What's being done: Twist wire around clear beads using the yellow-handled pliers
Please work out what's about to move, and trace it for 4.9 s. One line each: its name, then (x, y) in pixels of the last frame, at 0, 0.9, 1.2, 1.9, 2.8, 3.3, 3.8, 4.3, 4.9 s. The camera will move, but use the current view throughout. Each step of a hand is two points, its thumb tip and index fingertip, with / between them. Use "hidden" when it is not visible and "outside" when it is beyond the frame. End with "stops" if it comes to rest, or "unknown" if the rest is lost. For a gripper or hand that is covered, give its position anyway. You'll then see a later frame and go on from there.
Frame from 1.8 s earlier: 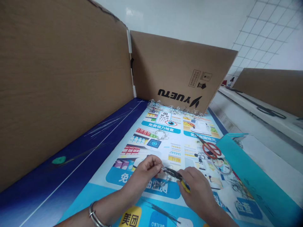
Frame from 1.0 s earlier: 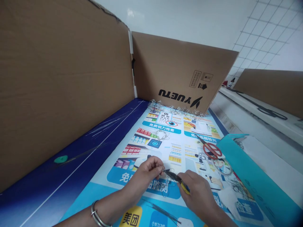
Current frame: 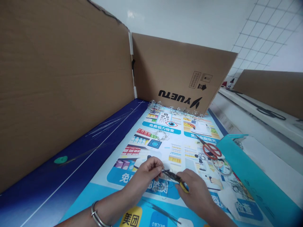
yellow-handled pliers: (176, 178) (176, 180) (176, 180) (178, 176) (180, 166) (184, 169) (187, 172) (189, 173) (194, 178)
wire with clear beads: (160, 182) (160, 184) (159, 184) (162, 175) (165, 170) (168, 175) (170, 175) (175, 174) (190, 194)
left hand: (164, 166)/(162, 169) (166, 170)/(165, 172) (166, 170)/(164, 172) (159, 162)/(160, 167) (165, 160)/(165, 158) (164, 174)/(164, 174) (170, 177)/(169, 176) (178, 162)/(173, 164) (197, 180)/(189, 179)
right hand: (180, 184)/(177, 179) (180, 186)/(176, 179) (179, 186)/(175, 178) (180, 182)/(177, 175) (182, 173)/(181, 165) (186, 176)/(186, 167) (188, 181)/(189, 172) (192, 183)/(192, 176) (197, 189)/(195, 179)

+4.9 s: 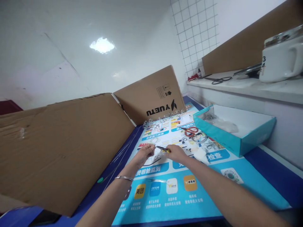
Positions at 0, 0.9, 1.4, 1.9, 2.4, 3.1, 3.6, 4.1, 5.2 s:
yellow-handled pliers: (164, 149) (164, 148) (164, 143) (158, 144) (154, 145) (154, 143) (158, 141) hidden (155, 144)
wire with clear beads: (155, 156) (156, 155) (156, 151) (151, 153) (142, 153) (145, 149) (139, 150) (142, 155) (149, 152)
left hand: (155, 146)/(155, 149) (155, 147)/(155, 148) (151, 143)/(155, 143) (149, 146)/(153, 142) (140, 147)/(142, 148) (142, 155)/(143, 144) (136, 150)/(137, 146) (137, 157)/(140, 154) (144, 144)/(149, 146)
right hand: (166, 154)/(167, 150) (165, 153)/(166, 150) (163, 148)/(164, 149) (158, 148)/(158, 149) (153, 149)/(155, 150) (152, 146)/(155, 148) (155, 144)/(158, 145) unknown

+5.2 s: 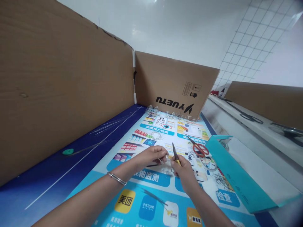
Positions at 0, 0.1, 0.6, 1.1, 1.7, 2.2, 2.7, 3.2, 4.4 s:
wire with clear beads: (166, 164) (168, 163) (168, 162) (165, 164) (165, 166) (164, 170) (163, 168) (165, 164) (161, 168)
left hand: (165, 152)/(169, 155) (162, 147)/(168, 152) (163, 152)/(164, 154) (162, 152)/(167, 153) (162, 156)/(162, 158) (165, 158)/(164, 161) (164, 156)/(163, 159) (162, 152)/(162, 155) (164, 153)/(162, 158)

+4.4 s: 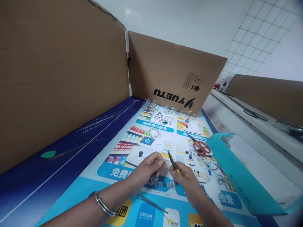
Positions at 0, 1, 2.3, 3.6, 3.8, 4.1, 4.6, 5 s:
wire with clear beads: (162, 177) (163, 174) (165, 178) (165, 195) (165, 196) stops
left hand: (165, 159)/(163, 165) (163, 158)/(161, 162) (166, 161)/(164, 167) (169, 173)/(166, 174) (169, 172)/(166, 176) (171, 173)/(166, 173) (170, 170)/(168, 175) (170, 172)/(167, 177)
right hand: (172, 171)/(172, 173) (173, 170)/(173, 168) (172, 174)/(172, 171) (168, 179)/(169, 175) (167, 181)/(169, 175) (168, 180)/(169, 173) (167, 178)/(170, 171) (170, 178)/(171, 173)

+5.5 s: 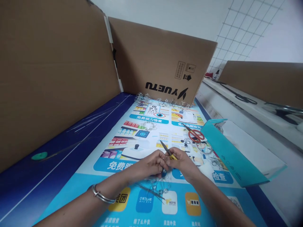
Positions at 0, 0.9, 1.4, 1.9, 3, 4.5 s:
wire with clear beads: (160, 181) (170, 176) (168, 171) (167, 171) (169, 172) (162, 169)
left hand: (165, 168)/(167, 163) (164, 157)/(167, 160) (167, 168)/(163, 160) (171, 165)/(167, 165) (170, 163)/(167, 172) (163, 152)/(164, 161)
right hand: (166, 161)/(168, 157) (173, 163)/(170, 158) (173, 161)/(172, 159) (174, 159)/(172, 157) (174, 163)/(172, 159) (172, 164)/(170, 160)

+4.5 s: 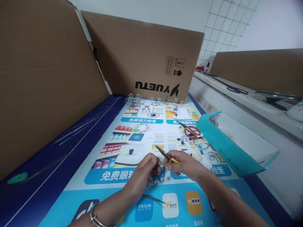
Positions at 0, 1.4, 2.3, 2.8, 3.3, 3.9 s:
yellow-handled pliers: (168, 156) (167, 158) (168, 155) (161, 159) (160, 159) (165, 154)
wire with clear beads: (158, 174) (160, 176) (155, 177) (151, 170) (151, 172) (154, 171)
left hand: (157, 156)/(159, 166) (163, 165)/(160, 163) (157, 156)/(157, 163) (152, 154)/(153, 160) (151, 154)/(153, 160) (149, 153)/(150, 159)
right hand: (167, 167)/(165, 163) (167, 166)/(165, 163) (162, 167)/(165, 159) (158, 170)/(159, 159) (160, 167)/(158, 159) (160, 162)/(161, 159)

